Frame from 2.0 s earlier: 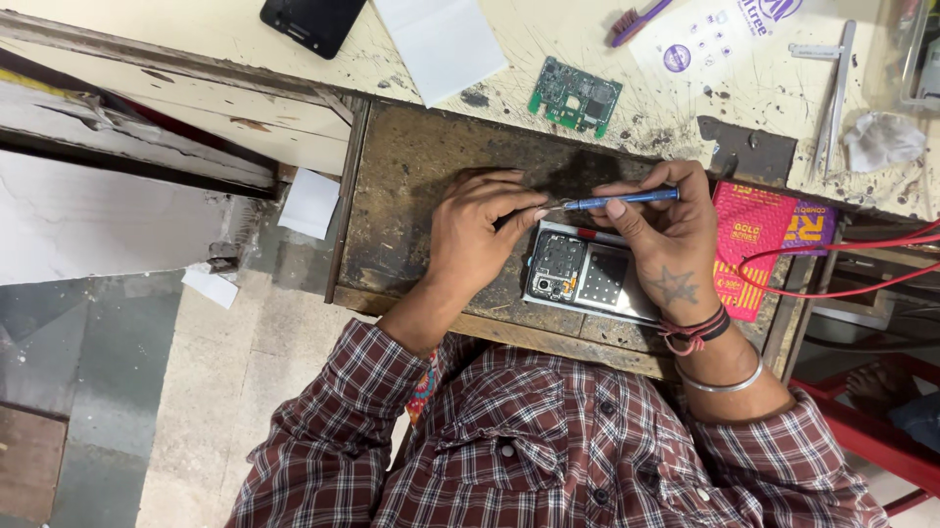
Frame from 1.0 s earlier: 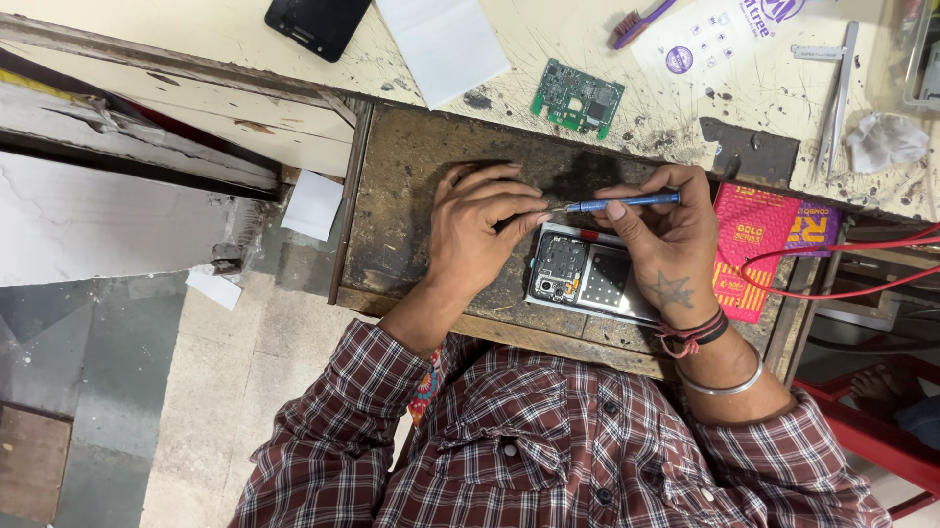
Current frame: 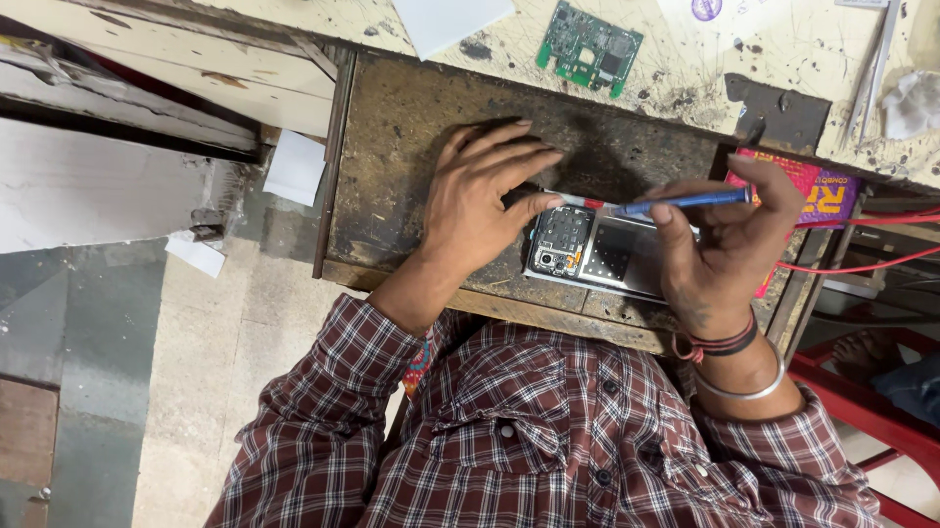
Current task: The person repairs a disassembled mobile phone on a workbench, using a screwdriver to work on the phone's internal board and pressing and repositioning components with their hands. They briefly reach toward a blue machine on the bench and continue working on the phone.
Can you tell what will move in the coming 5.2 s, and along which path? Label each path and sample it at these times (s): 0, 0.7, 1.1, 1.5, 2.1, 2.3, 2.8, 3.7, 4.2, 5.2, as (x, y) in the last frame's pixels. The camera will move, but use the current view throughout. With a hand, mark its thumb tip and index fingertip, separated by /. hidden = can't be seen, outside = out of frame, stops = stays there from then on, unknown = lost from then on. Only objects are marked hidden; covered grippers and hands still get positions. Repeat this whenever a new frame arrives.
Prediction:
blue precision screwdriver: (679, 202) (625, 280) (589, 281) (578, 274) (591, 260) (592, 254) (586, 264) (599, 177) (621, 173) (624, 182)
left hand: (561, 204)/(554, 157) (571, 236)/(563, 188) (572, 234)/(560, 188) (568, 225)/(562, 184) (562, 218)/(559, 177) (563, 216)/(561, 172) (567, 218)/(561, 173) (493, 164)/(519, 143) (532, 185)/(537, 154) (547, 199)/(538, 189)
right hand: (658, 205)/(730, 179) (610, 286)/(644, 257) (599, 300)/(600, 287) (598, 287)/(590, 273) (587, 269)/(594, 231) (583, 267)/(583, 230) (576, 276)/(579, 238) (594, 183)/(621, 178) (623, 169)/(653, 160) (624, 178)/(657, 164)

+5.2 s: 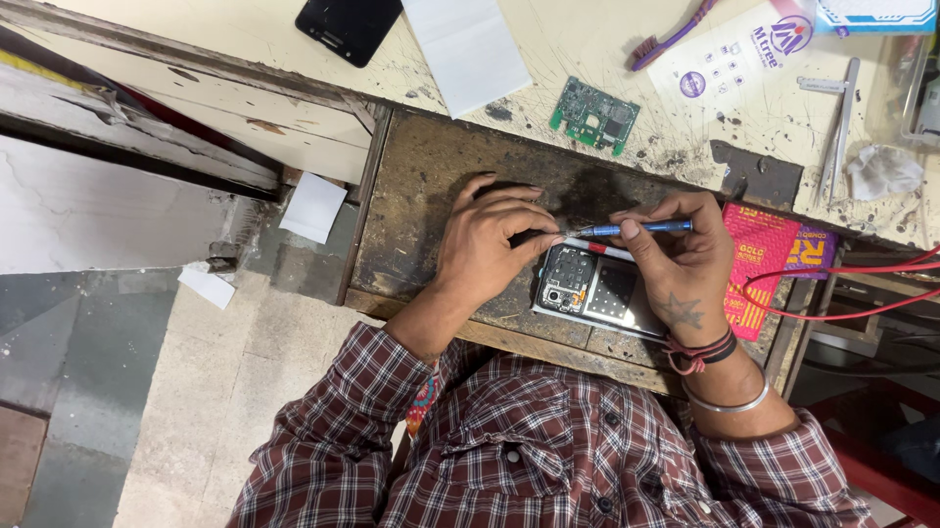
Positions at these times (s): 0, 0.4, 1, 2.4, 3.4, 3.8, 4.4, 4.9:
blue precision screwdriver: (629, 229) (624, 235) (623, 235) (764, 342) (759, 332) (758, 336) (752, 336) (747, 334)
left hand: (558, 242)/(549, 233) (555, 243)/(546, 233) (558, 243)/(548, 234) (566, 340)/(598, 273) (568, 347)/(598, 278) stops
right hand: (628, 225)/(658, 214) (622, 232)/(648, 220) (621, 233)/(648, 224) (755, 338)/(819, 335) (741, 328)/(791, 305) (738, 331)/(789, 311) (733, 334)/(782, 308) (732, 335)/(782, 307)

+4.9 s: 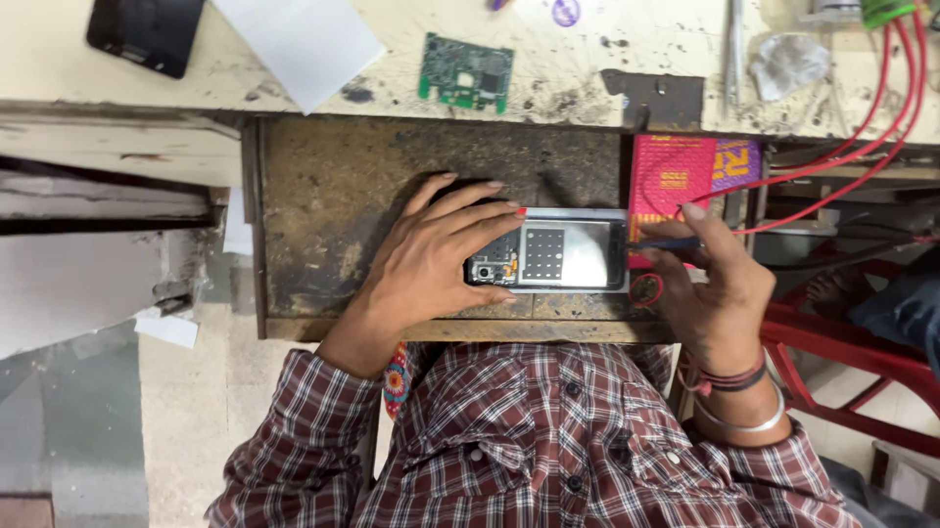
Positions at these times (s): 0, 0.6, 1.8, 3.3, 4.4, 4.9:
blue precision screwdriver: (667, 243) (510, 197) (534, 191) (720, 280) (676, 284) (678, 280)
left hand: (505, 303)/(515, 223) (409, 186)/(416, 157) (472, 216)/(465, 207) (510, 313)/(516, 231) stops
right hand: (655, 248)/(692, 208) (506, 200)/(530, 194) (534, 191)/(554, 182) (708, 276)/(780, 270) (659, 285)/(678, 263) (661, 279)/(698, 252)

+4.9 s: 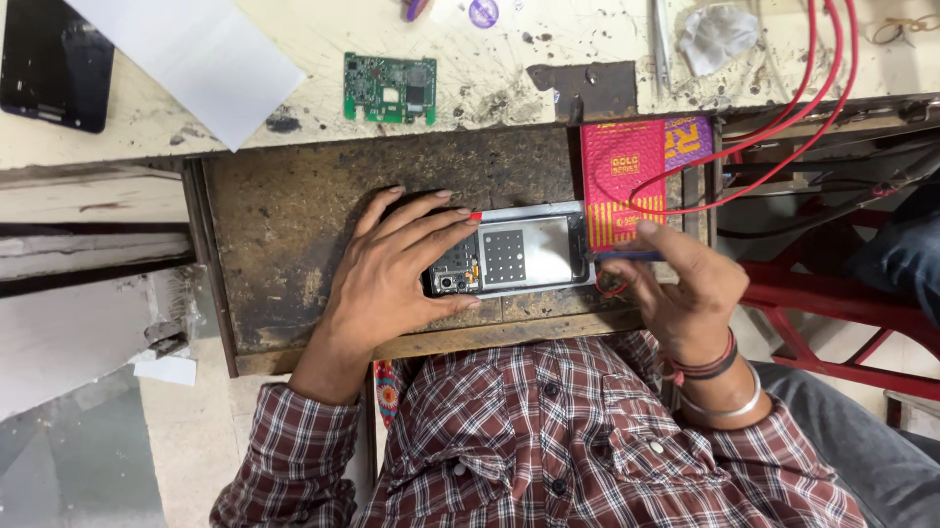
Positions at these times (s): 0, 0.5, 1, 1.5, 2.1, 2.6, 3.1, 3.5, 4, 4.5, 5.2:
blue precision screwdriver: (629, 255) (621, 251) (616, 251) (649, 267) hidden hidden (781, 306) (754, 291) (783, 288) outside outside
left hand: (470, 310)/(470, 228) (470, 306)/(469, 223) (468, 301)/(466, 215) (467, 302)/(468, 215) (471, 302)/(469, 218) (475, 302)/(472, 218) (475, 300)/(472, 217) (474, 298)/(472, 215) (474, 298)/(476, 212) (477, 295)/(476, 209) (470, 287)/(468, 203)
right hand: (614, 256)/(641, 225) (612, 256)/(629, 218) (602, 260)/(617, 223) (622, 264)/(639, 239) (792, 369)/(808, 377) (843, 363)/(845, 389) (741, 289)/(742, 297) (719, 293)/(708, 290) (777, 304)/(721, 289) outside/(899, 367) outside

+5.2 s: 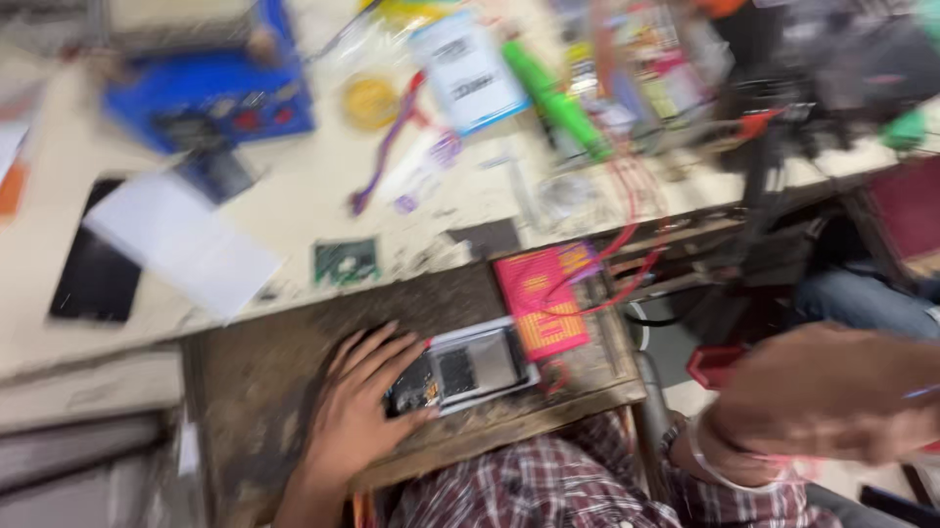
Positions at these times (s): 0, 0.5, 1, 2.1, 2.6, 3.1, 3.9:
blue precision screwdriver: (914, 396) (563, 371) (544, 346) (547, 352) hidden hidden (476, 365)
left hand: (431, 416)/(418, 342) (339, 346)/(334, 332) (342, 344)/(334, 332) (352, 340)/(351, 340) (392, 350)/(383, 339) (397, 351)/(385, 334) (410, 362)/(401, 333)
right hand: outside/(909, 433) (602, 309)/(542, 342) (551, 349)/(545, 342) (551, 350)/(545, 345) (749, 335)/(730, 326) (770, 337)/(754, 333) (468, 372)/(463, 357)

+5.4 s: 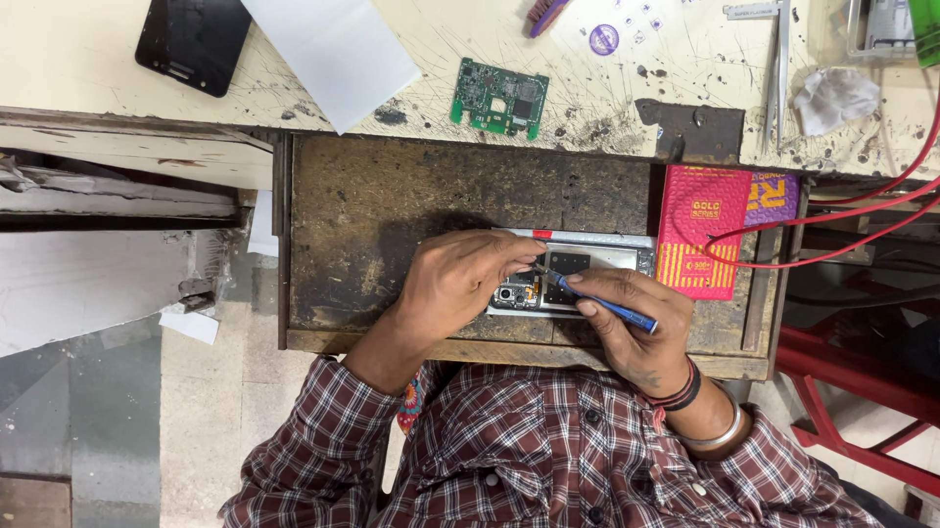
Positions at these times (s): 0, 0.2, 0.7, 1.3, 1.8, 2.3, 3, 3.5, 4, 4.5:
blue precision screwdriver: (595, 299) (595, 303) (680, 317) (763, 322) (719, 322) (699, 340) (676, 339) stops
left hand: (525, 261)/(534, 245) (528, 267)/(539, 247) (542, 288)/(542, 228) (536, 332)/(557, 239) stops
right hand: (579, 299)/(576, 279) (579, 302)/(576, 283) (657, 310)/(657, 291) (741, 317)/(838, 316) (700, 323)/(783, 309) (681, 343)/(750, 325) (682, 341)/(703, 330) (676, 339)/(702, 324) (675, 334)/(701, 314) (674, 335)/(707, 317)

